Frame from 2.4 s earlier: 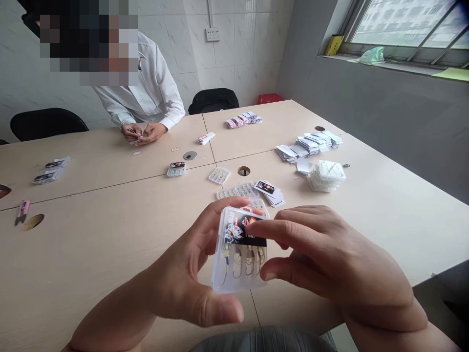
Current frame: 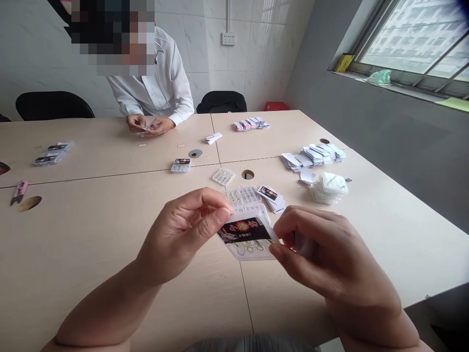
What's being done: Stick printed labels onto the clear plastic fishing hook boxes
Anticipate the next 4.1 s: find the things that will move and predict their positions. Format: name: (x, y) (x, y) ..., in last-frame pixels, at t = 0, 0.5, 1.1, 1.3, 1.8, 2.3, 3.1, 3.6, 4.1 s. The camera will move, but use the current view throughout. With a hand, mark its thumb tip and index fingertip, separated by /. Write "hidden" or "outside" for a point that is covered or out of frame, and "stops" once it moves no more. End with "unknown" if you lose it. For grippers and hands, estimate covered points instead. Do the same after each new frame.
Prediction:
clear plastic fishing hook box with black label: (248, 233) (247, 230) (255, 265) (254, 263) (246, 215) (187, 191) (184, 187) stops
white label backing paper: (304, 244) (305, 242) (319, 268) (317, 266) (306, 256) (286, 259) (281, 265) (278, 246) (268, 244)
left hand: (227, 211)/(232, 218) (222, 203)/(223, 212) (229, 213)/(220, 230) (230, 208)/(218, 226) (247, 231)/(231, 181) (188, 187)/(187, 184) (183, 188)/(178, 180) (228, 209)/(224, 194) (276, 246)/(276, 226)
right hand: (271, 243)/(287, 250) (268, 241)/(284, 247) (280, 249)/(284, 252) (281, 242)/(285, 250) (284, 221)/(284, 229) (272, 237)/(266, 246) (268, 240)/(264, 249) (278, 229)/(268, 223) (275, 234)/(264, 225)

